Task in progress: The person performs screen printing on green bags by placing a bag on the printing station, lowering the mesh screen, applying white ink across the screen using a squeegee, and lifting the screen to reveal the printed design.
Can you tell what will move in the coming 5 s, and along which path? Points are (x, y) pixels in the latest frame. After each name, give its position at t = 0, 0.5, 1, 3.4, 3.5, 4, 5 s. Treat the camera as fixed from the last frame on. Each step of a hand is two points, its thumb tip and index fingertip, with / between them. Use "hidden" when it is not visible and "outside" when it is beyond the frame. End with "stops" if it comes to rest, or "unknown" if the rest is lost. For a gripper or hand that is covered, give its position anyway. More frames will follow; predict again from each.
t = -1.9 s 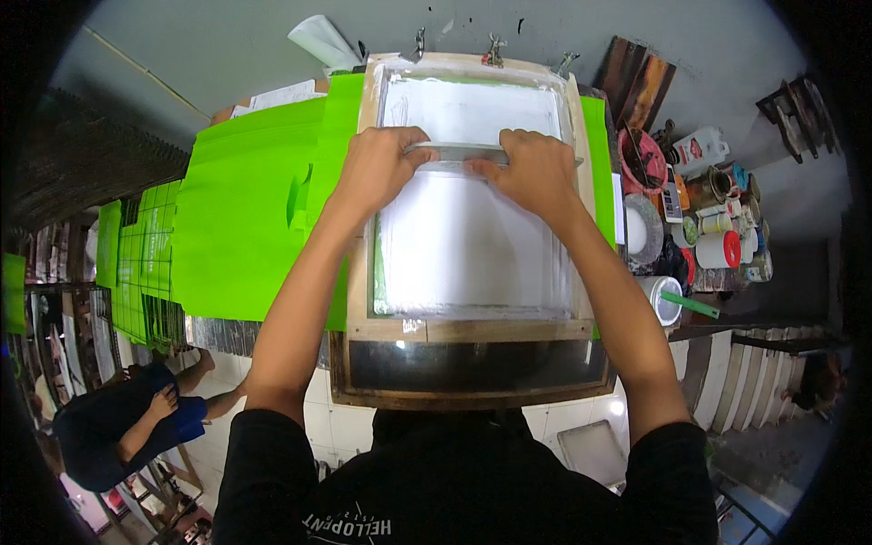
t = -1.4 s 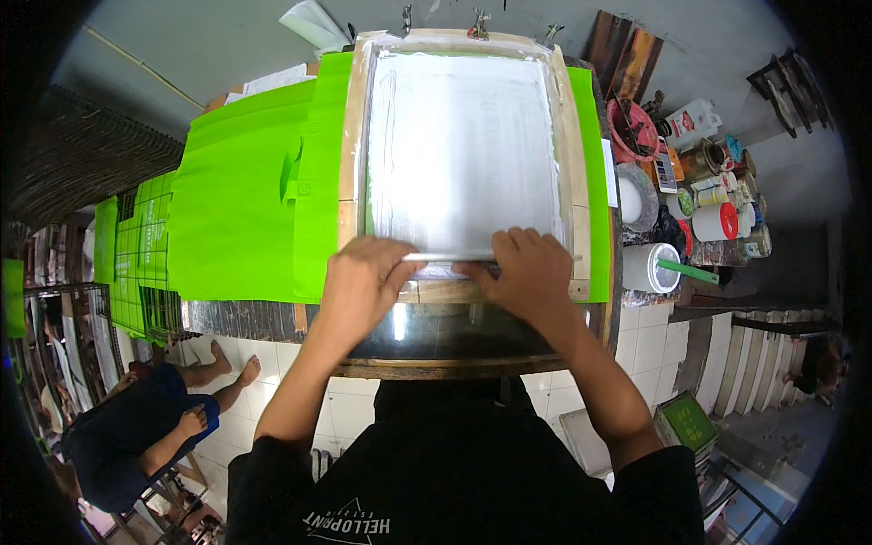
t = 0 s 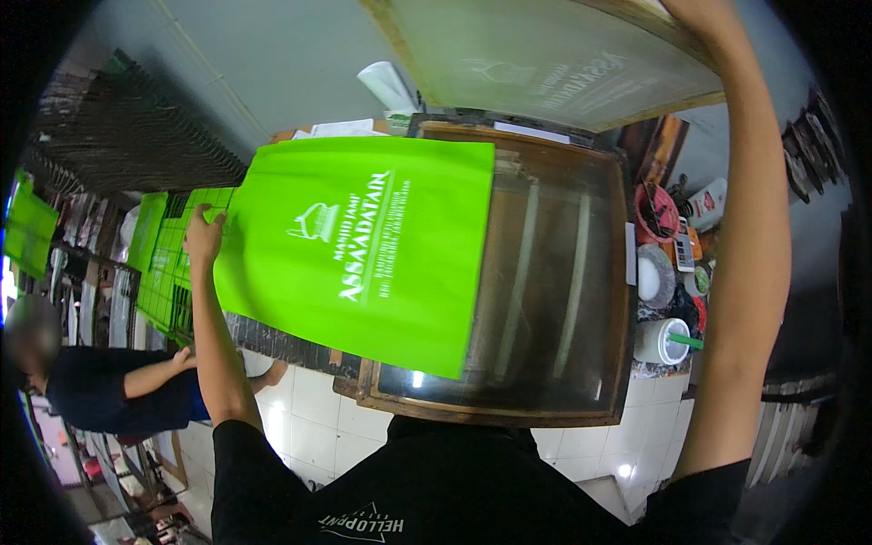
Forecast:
metal-handled squeegee: hidden hidden hidden hidden outside (491, 293) (498, 123)
wood-framed mesh printing screen: (545, 57) (554, 61) (563, 65) (537, 61) (563, 80) (512, 230) (509, 233)
green tote bag: (357, 248) (266, 256) (266, 256) (266, 256) (266, 256) hidden hidden
green tote bag: (306, 233) (311, 235) (315, 236) (497, 247) (388, 222) stops
left hand: (229, 213)/(217, 207) (362, 342)/(372, 306) (267, 255)/(279, 256) (617, 197)/(578, 142) (616, 189)/(583, 158) (482, 356)/(479, 369) (463, 367)/(481, 365)
right hand: outside outside outside outside (604, 6)/(621, 18) (519, 301)/(530, 299) (519, 139)/(530, 127)

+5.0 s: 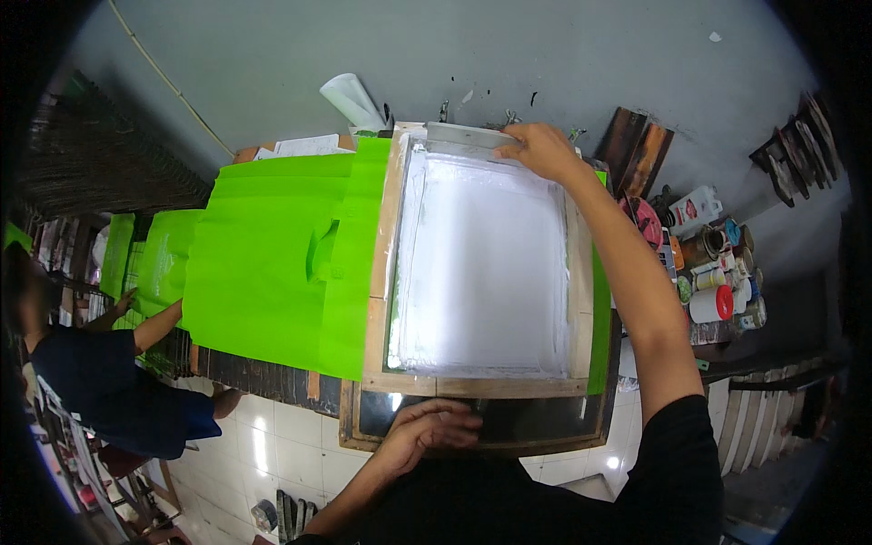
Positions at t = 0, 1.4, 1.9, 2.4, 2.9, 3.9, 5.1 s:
metal-handled squeegee: (470, 140) (469, 342) (475, 371) (536, 38) hidden hidden hidden
wood-framed mesh printing screen: (484, 259) (484, 259) (484, 259) (497, 114) (541, 65) (537, 72) (499, 62)
green tote bag: (352, 259) (352, 259) (352, 259) (471, 266) (319, 277) (170, 265) (170, 265)
green tote bag: (259, 259) (259, 259) (259, 259) (259, 259) (267, 260) (285, 262) (468, 274)
left hand: (444, 408)/(462, 404) (437, 345)/(430, 333) (407, 392)/(354, 341) (344, 248)/(295, 223) (182, 256)/(166, 243) (273, 303)/(289, 298) (589, 242)/(558, 172)
right hand: (493, 158)/(505, 143) (481, 352)/(520, 338) (509, 379)/(519, 369) (631, 84)/(657, 87) outside outside outside

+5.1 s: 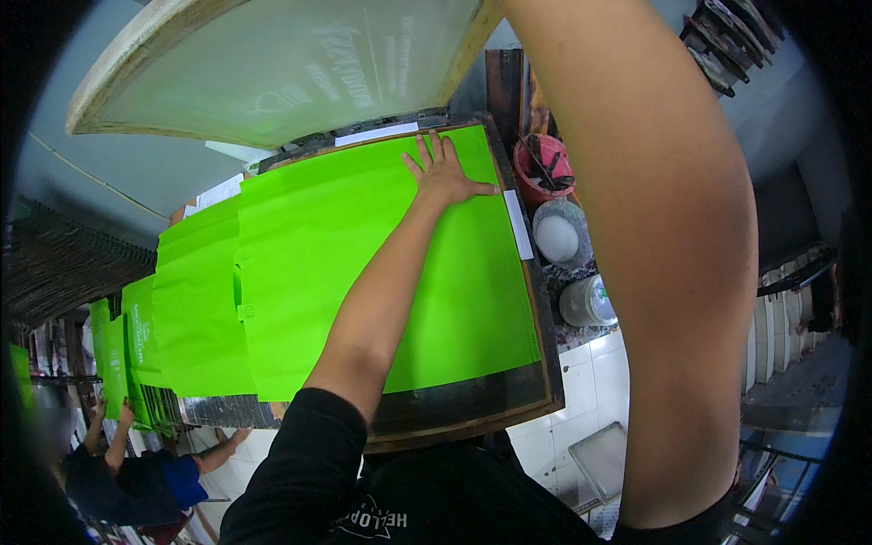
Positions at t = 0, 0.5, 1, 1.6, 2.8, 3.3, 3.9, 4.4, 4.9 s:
metal-handled squeegee: hidden hidden hidden (362, 328) (337, 138) (342, 167) (356, 294) (375, 358) (255, 170)
wood-framed mesh printing screen: (300, 68) (294, 73) (289, 78) (364, 256) (375, 254) (375, 254) (375, 254) (375, 254) (325, 197)
green tote bag: (388, 266) (387, 263) (384, 260) (255, 288) stops
left hand: (493, 198)/(443, 138) (498, 192)/(444, 135) (495, 185)/(440, 130) (368, 385)/(377, 388) (361, 402)/(384, 399) (317, 179)/(312, 168) (327, 305)/(322, 293) (346, 394)/(303, 343) (195, 329)/(127, 271)

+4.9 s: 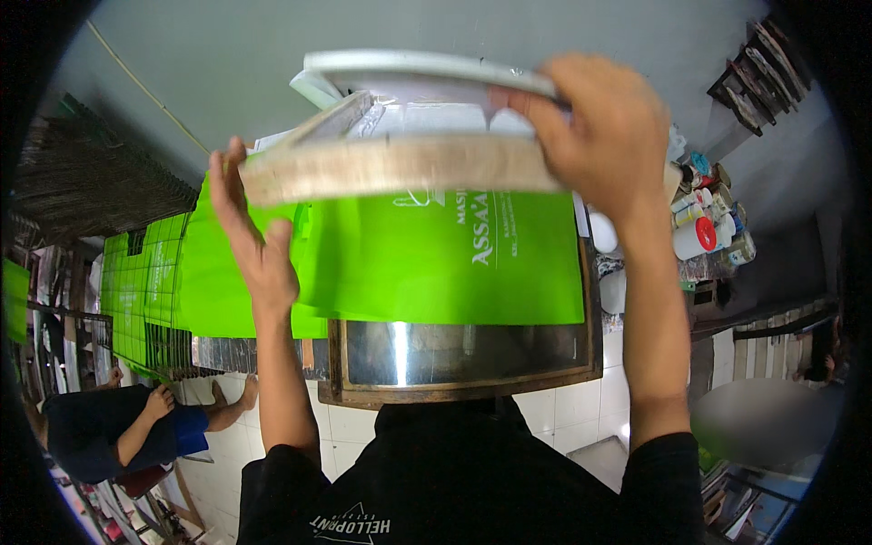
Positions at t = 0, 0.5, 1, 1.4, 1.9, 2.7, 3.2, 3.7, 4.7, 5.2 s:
metal-handled squeegee: (450, 75) hidden hidden hidden hidden hidden hidden hidden (433, 293) (431, 159)
wood-framed mesh printing screen: (436, 139) (469, 35) (475, 36) (465, 34) (450, 40) hidden hidden (423, 36) (456, 209) (453, 213)
green tote bag: (443, 252) (412, 224) (76, 338) (76, 338) (76, 338) (76, 338) (76, 338) (76, 338) hidden hidden
green tote bag: (218, 272) (218, 272) (239, 261) (252, 255) (357, 239) (453, 229) (455, 225) (450, 222) (547, 155) (547, 155)
left hand: (307, 211)/(221, 151) (290, 232)/(288, 232) (313, 303)/(302, 261) (258, 301)/(264, 299) (483, 315)/(485, 312) (554, 185)/(515, 127) (556, 180)/(514, 123) (552, 165)/(507, 109) (438, 332)/(438, 342) (437, 347)/(440, 352)
right hand: (523, 98)/(543, 87) outside outside outside outside unknown

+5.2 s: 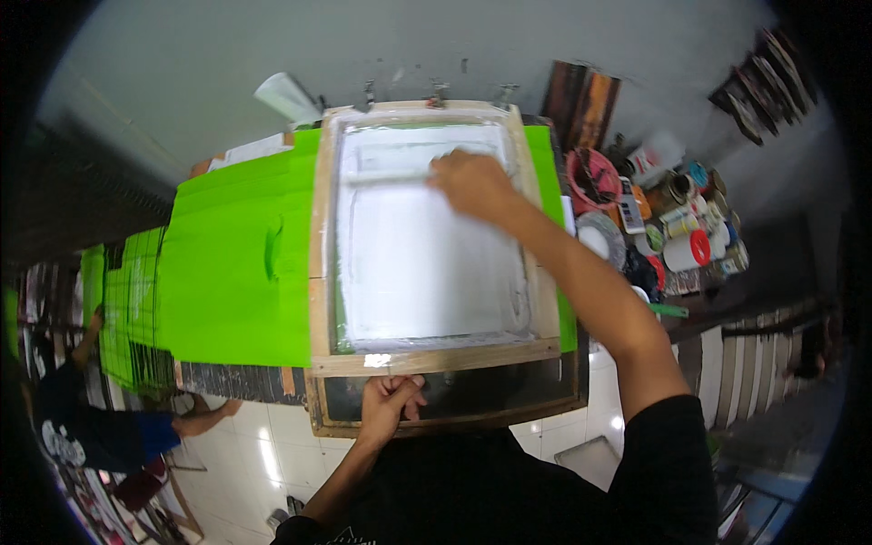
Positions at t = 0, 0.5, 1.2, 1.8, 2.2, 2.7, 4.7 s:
metal-handled squeegee: (409, 177) (398, 122) (415, 183) (427, 342) (454, 334) (432, 339) (419, 352)
left hand: (417, 381)/(421, 385) (406, 361)/(426, 356) (395, 190)/(386, 178) (391, 353)/(395, 339) (376, 351)/(384, 333) (358, 356)/(369, 334) (362, 351)/(364, 336)
right hand: (436, 187)/(433, 175) (412, 125)/(439, 107) (419, 197)/(455, 182) (439, 351)/(467, 336) (674, 256)/(682, 236) (653, 193)/(647, 175) (651, 244)/(661, 207)

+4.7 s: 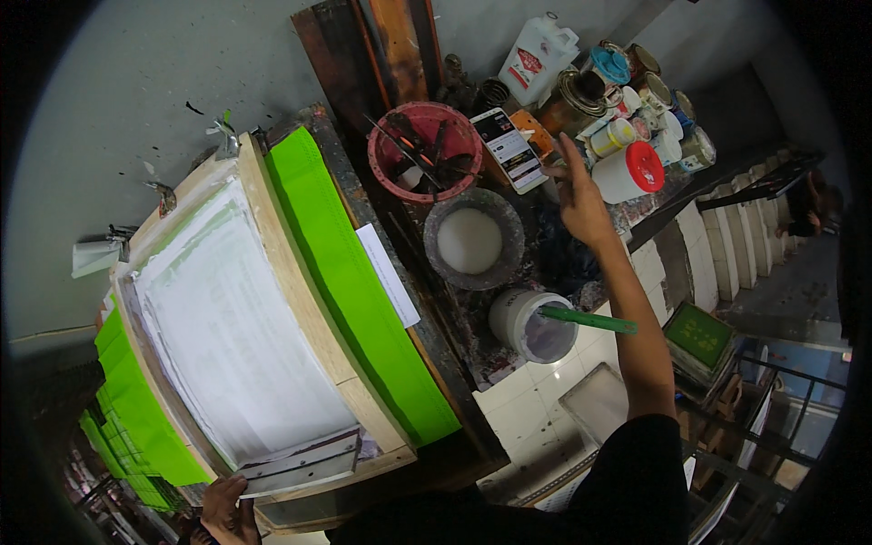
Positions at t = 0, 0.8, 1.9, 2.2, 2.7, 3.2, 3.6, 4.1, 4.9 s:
right hand: (565, 191)/(564, 135) (557, 166)/(550, 115) (561, 181)/(557, 130) (564, 193)/(555, 138) (568, 187)/(562, 133) (561, 177)/(558, 124) (535, 146)/(521, 93) (535, 134)/(520, 79) (542, 150)/(532, 91)

